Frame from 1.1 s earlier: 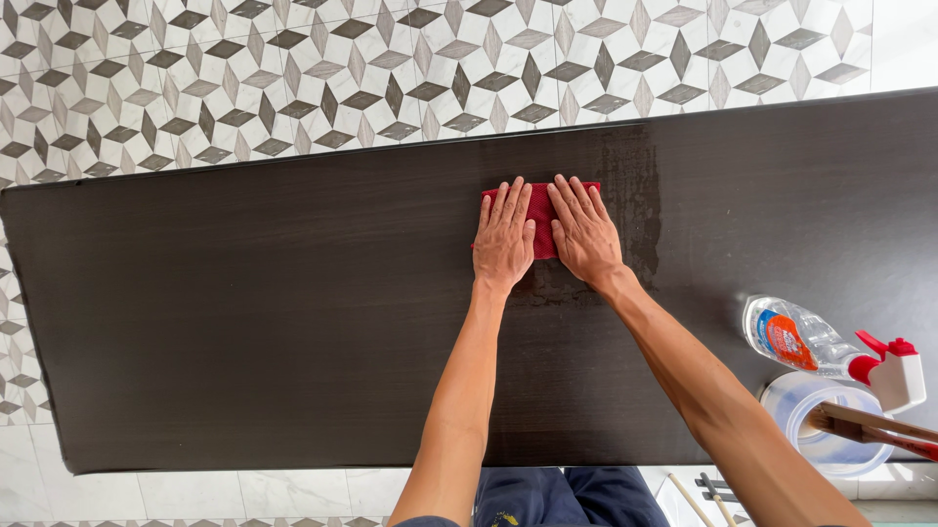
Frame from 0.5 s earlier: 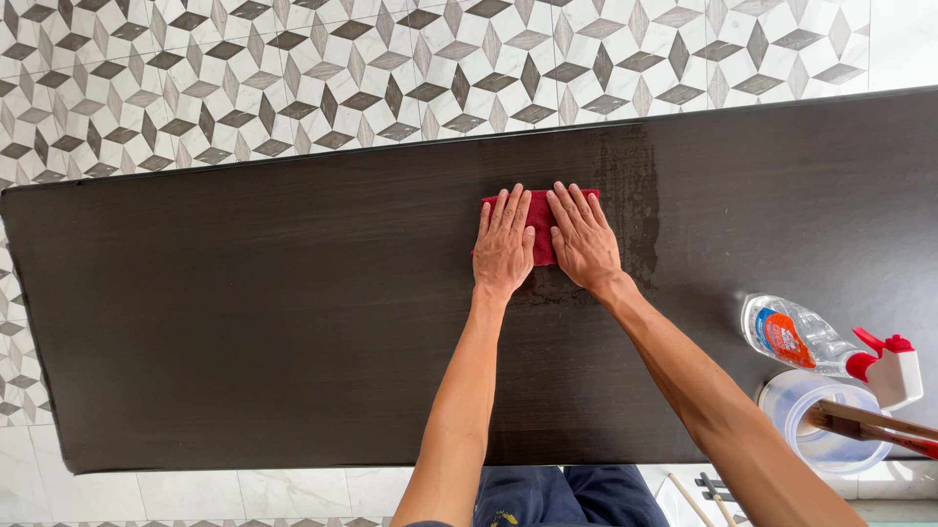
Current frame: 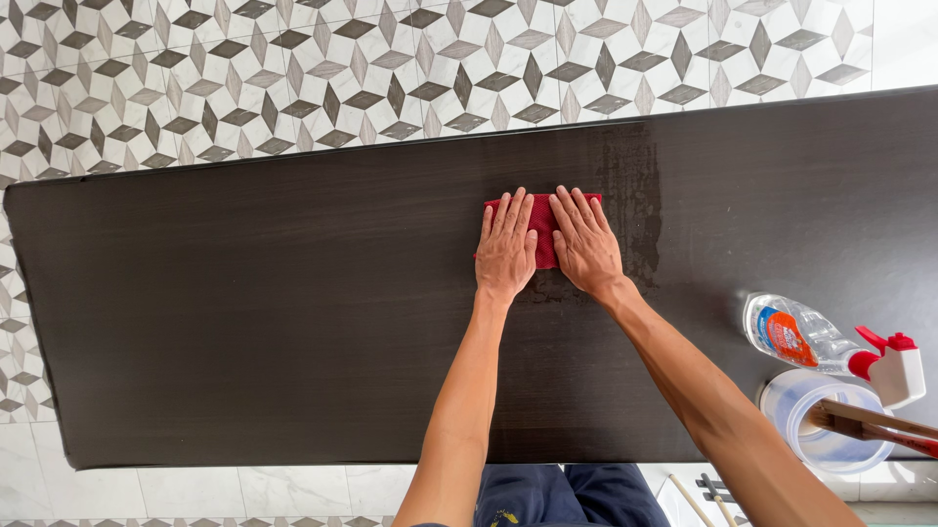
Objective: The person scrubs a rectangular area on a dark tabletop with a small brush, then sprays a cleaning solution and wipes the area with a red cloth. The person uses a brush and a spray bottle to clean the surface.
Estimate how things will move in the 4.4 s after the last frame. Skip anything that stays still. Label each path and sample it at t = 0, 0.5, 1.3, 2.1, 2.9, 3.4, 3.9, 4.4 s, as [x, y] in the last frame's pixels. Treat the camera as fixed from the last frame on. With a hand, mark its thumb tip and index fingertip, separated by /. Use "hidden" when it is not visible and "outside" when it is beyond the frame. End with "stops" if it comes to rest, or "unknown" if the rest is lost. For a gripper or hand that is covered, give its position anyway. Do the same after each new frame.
red cloth: [544, 231] [543, 233] [543, 235] [545, 245] [544, 241] [551, 136] [544, 161] [545, 176]
right hand: [556, 230]/[555, 195] [556, 232]/[554, 198] [555, 235]/[554, 200] [566, 246]/[568, 204] [573, 240]/[564, 220] [586, 145]/[573, 130] [581, 191]/[568, 154] [572, 204]/[565, 144]

